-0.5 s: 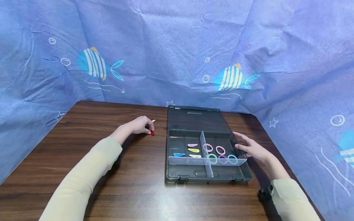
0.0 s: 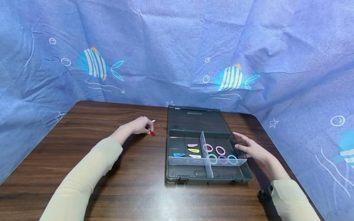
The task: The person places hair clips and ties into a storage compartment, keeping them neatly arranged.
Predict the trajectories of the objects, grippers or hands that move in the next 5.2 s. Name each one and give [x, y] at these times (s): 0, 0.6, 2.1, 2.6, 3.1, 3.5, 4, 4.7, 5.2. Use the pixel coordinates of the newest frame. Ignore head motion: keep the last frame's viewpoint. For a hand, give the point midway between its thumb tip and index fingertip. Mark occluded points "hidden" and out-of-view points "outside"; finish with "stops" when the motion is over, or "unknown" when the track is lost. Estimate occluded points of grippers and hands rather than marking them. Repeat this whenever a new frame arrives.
red hair clip: [152, 133] [152, 134] [162, 132] [173, 132] [181, 138] [183, 142] [182, 148] [180, 149] [179, 149]
left hand: [150, 133] [149, 134] [160, 132] [171, 133] [180, 139] [183, 143] [181, 149] stops

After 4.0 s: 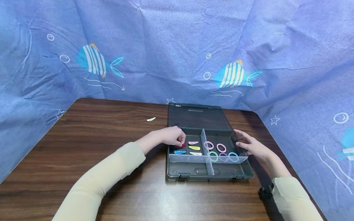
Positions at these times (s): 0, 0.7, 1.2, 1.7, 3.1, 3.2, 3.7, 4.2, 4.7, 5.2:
left hand: [182, 146] [181, 147] [181, 144] [177, 139] [154, 121] [153, 120] [150, 119] [149, 120] [149, 121] [152, 118]

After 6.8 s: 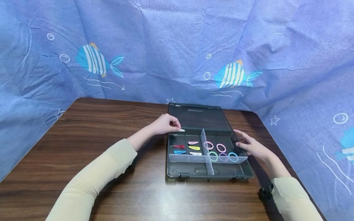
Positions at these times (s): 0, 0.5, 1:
cream white hair clip: [181, 130] [183, 138] [183, 140]
left hand: [180, 130] [183, 138] [182, 140]

